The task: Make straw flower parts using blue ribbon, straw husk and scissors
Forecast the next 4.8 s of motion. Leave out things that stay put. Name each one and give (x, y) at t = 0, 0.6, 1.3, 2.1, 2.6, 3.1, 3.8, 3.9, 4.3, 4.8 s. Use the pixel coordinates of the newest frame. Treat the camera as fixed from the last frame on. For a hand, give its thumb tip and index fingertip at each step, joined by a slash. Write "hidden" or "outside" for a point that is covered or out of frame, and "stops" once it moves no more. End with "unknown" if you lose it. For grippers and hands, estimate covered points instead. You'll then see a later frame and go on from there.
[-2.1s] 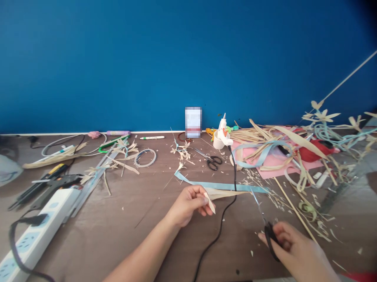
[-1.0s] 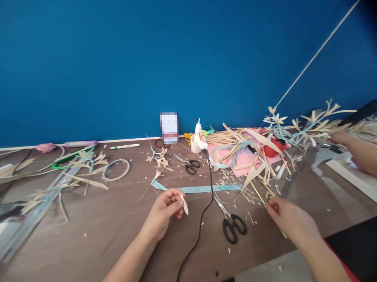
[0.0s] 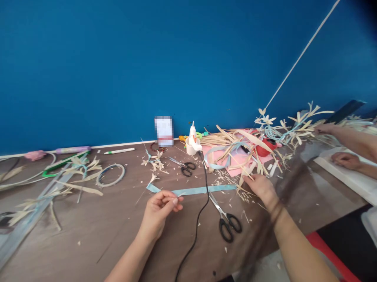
small straw petal: (176, 201) (156, 183) (168, 193) (148, 180) (153, 166) (146, 152) (142, 148) (139, 149) (108, 146) (123, 158)
wooden stick: (253, 180) (192, 177) (165, 189) (158, 198) (166, 195) (165, 202) (163, 213) (163, 214) (160, 236) (175, 232)
forked straw husk piece: (244, 175) (194, 203) (169, 218) (156, 216) (168, 198) hidden hidden hidden (139, 242) outside
left hand: (179, 199)/(176, 198) (152, 188)/(150, 189) (170, 191)/(170, 193) (145, 190)/(144, 187) (150, 173)/(148, 174) (141, 158)/(139, 159) (136, 156)/(136, 157) (132, 157)/(131, 158) (104, 156)/(102, 156) (120, 164)/(120, 163)
right hand: (245, 173)/(248, 183) (194, 193)/(195, 197) (172, 204)/(172, 199) (157, 218)/(158, 214) (164, 214)/(167, 219) (143, 239)/(148, 248) unknown

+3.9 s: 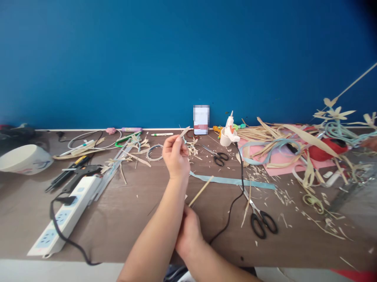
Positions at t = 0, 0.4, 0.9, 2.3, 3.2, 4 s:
small straw petal: (185, 132) (161, 126) (169, 139) (222, 165) (218, 172) (214, 173)
wooden stick: (200, 192) (199, 208) (218, 207) (223, 156) (212, 158) (205, 158)
forked straw husk piece: hidden (184, 206) (171, 233) stops
left hand: (179, 137)/(178, 139) (157, 134)/(156, 134) (167, 144)/(166, 142) (217, 166)/(218, 167) (219, 174)/(218, 175) (216, 172)/(216, 173)
right hand: (179, 199)/(169, 206) (176, 215)/(176, 206) (192, 208)/(189, 202) (229, 170)/(223, 173) (221, 168)/(223, 183) (217, 167)/(220, 183)

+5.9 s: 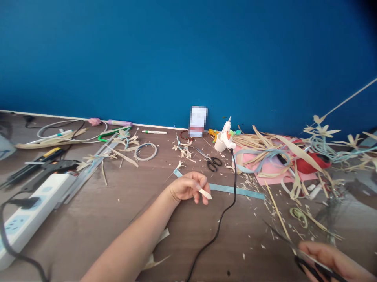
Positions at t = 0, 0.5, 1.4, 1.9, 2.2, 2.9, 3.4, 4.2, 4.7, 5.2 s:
large black-handled scissors: (299, 255) (241, 224) (242, 225) (241, 224) (242, 224) (242, 224) (244, 226) stops
small straw petal: (205, 193) (205, 202) (207, 203) (207, 203) stops
left hand: (201, 190)/(198, 189) (201, 196)/(200, 195) (202, 197)/(201, 195) (203, 198)/(201, 196) (204, 198)/(201, 196) (204, 199)/(202, 196) stops
right hand: (298, 265)/(300, 268) (249, 241)/(249, 231) (244, 238)/(247, 233) (244, 237)/(247, 233) (244, 235)/(247, 233) (244, 235)/(247, 234) (250, 240)/(250, 236) (246, 239)/(250, 237) (247, 241)/(248, 235) (247, 240)/(250, 238)

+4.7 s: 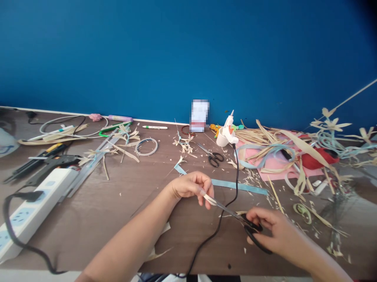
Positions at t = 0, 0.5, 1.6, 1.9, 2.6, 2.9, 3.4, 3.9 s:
large black-handled scissors: (245, 222) (246, 223) (228, 191) (229, 187) (225, 180) (224, 185) (226, 198) (228, 198)
small straw petal: (210, 200) (210, 201) (212, 199) (212, 192) (211, 178) stops
left hand: (206, 195)/(203, 193) (207, 196)/(204, 193) (209, 194)/(205, 193) (207, 186)/(204, 187) (210, 176)/(208, 175) (212, 177)/(209, 177) (212, 180)/(210, 178) (213, 180)/(210, 179)
right hand: (249, 236)/(250, 230) (249, 235)/(251, 233) (217, 198)/(225, 193) (215, 194)/(226, 188) (214, 181)/(223, 178) (216, 194)/(225, 185) (222, 209)/(231, 204) (223, 206)/(234, 205)

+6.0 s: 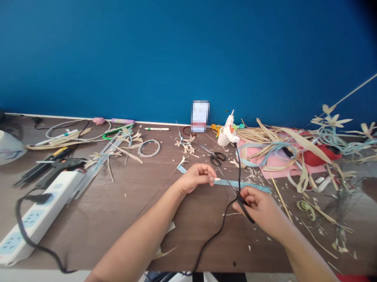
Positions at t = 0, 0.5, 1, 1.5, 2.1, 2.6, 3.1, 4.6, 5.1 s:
large black-handled scissors: (239, 199) (247, 206) (249, 205) (248, 206) (244, 204) (243, 204) (243, 204) (244, 206) (236, 191)
small straw petal: (215, 179) (215, 181) (214, 178) (214, 179) (214, 180) (215, 180) (215, 181) (216, 184) (221, 193)
left hand: (216, 179)/(215, 178) (216, 180)/(214, 179) (216, 183)/(215, 180) (216, 182)/(213, 182) (216, 184)/(211, 183) (217, 184)/(212, 184) (216, 185)/(211, 184) (217, 186)/(212, 185) (222, 196)/(220, 196)
right hand: (234, 204)/(244, 205) (244, 216)/(253, 214) (245, 214)/(258, 216) (245, 215)/(256, 214) (243, 215)/(252, 213) (241, 214)/(252, 214) (241, 215)/(251, 215) (240, 215)/(254, 215) (224, 197)/(232, 191)

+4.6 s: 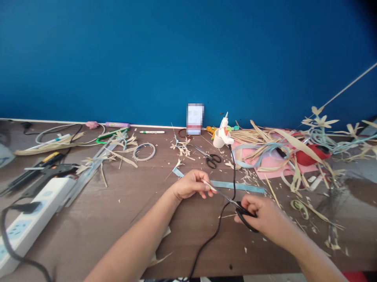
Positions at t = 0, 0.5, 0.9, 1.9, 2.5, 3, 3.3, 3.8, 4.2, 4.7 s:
large black-handled scissors: (239, 208) (230, 194) (236, 190) (253, 166) (249, 160) (212, 202) (189, 216) (190, 218) (199, 216) (221, 225)
small straw petal: (210, 186) (215, 195) (219, 194) (214, 189) (213, 188) hidden hidden hidden hidden hidden
forked straw husk piece: (158, 251) (158, 251) (158, 251) (158, 251) (158, 251) (158, 251) (158, 251) (158, 251) (159, 235) (171, 219)
left hand: (212, 189)/(207, 188) (216, 199)/(215, 199) (215, 190)/(214, 195) (213, 186)/(212, 188) (210, 182)/(210, 184) (193, 145)/(197, 150) (177, 132)/(189, 135) (179, 205)/(179, 208) (163, 239)/(163, 239) (188, 208)/(186, 208)
right hand: (235, 217)/(248, 217) (219, 200)/(226, 194) (222, 197)/(231, 192) (244, 166)/(252, 164) (241, 162)/(248, 160) (201, 209)/(207, 204) (176, 226)/(183, 218) (177, 227)/(184, 218) (187, 230)/(189, 220) (217, 240)/(221, 233)

